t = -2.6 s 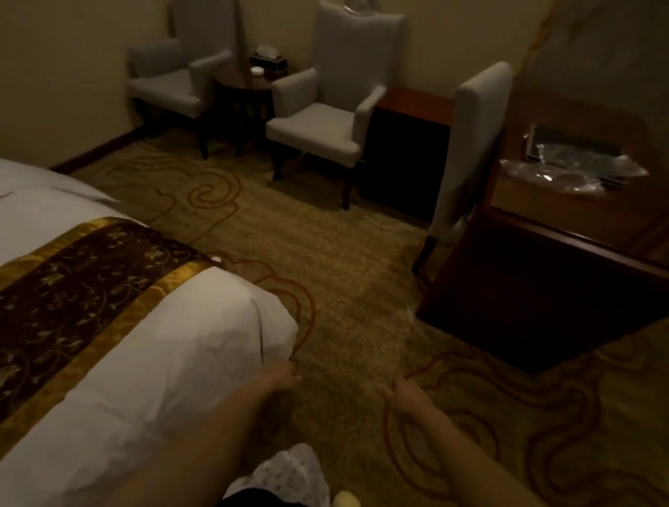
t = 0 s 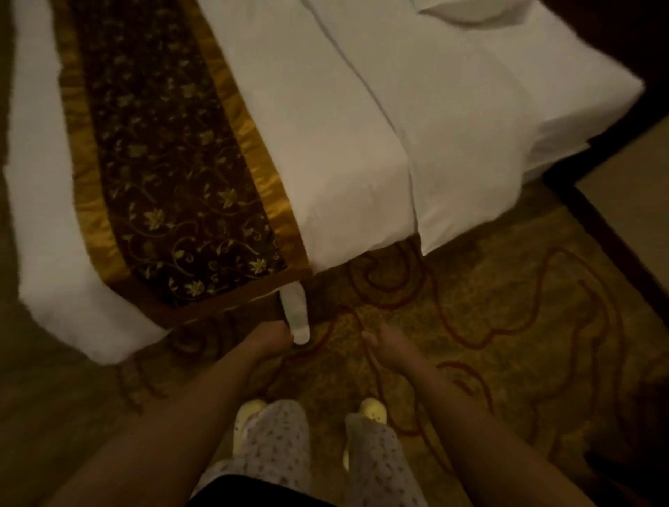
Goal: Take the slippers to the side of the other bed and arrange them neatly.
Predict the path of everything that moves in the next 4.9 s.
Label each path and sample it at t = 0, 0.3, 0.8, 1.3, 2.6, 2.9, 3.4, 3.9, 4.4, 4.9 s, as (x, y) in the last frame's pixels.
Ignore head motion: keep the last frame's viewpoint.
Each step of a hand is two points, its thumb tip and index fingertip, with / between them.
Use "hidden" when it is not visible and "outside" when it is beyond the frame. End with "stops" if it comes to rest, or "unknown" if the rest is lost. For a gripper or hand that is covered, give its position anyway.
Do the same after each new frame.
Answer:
white slipper with dark trim: (296, 310) (296, 310) (296, 310) (297, 315) (316, 307) (316, 307) (316, 307) (316, 307) (317, 306) (303, 316)
left hand: (293, 334)/(289, 335) (293, 330)/(286, 330) (291, 326)/(285, 326) (296, 320)/(287, 321) (283, 320)/(285, 320) (266, 322)/(271, 317) (274, 328)/(272, 326) (269, 330)/(265, 330) (270, 316)/(266, 310) (279, 301)/(272, 298)
right hand: (365, 332)/(374, 335) (343, 315)/(348, 318) (311, 313)/(317, 315) (304, 315)/(309, 304) (299, 316)/(285, 312) (292, 313)/(285, 307) (285, 320)/(290, 311) (290, 327)/(290, 315) (313, 313)/(330, 290) (316, 320)/(302, 295)

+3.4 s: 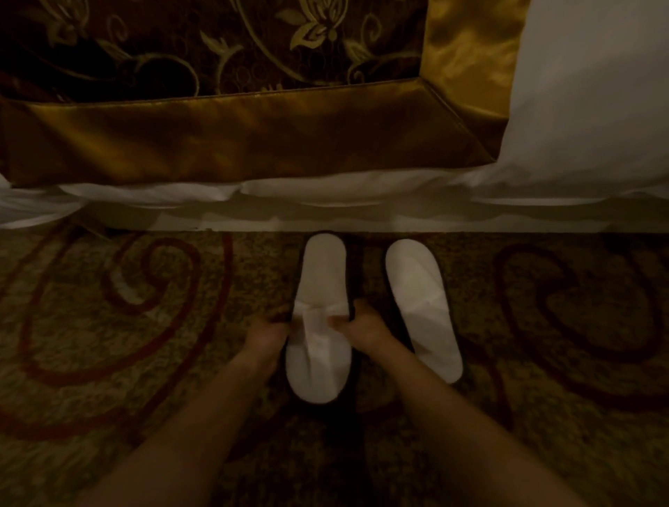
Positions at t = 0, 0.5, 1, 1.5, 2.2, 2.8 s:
white slipper with dark trim: (424, 309) (424, 309) (422, 306) (382, 312) (422, 323) (422, 326)
white slipper with dark trim: (320, 318) (305, 320) (317, 321) (319, 335) (319, 335) (321, 324)
left hand: (297, 324)/(296, 318) (286, 324)/(278, 323) (299, 293)/(295, 279) (330, 267)/(318, 260) (359, 322)/(357, 317) (344, 348)/(296, 305)
right hand: (326, 315)/(343, 303) (331, 336)/(340, 310) (393, 326)/(448, 292) (399, 344)/(388, 271) (433, 317)/(439, 313) (390, 346)/(433, 304)

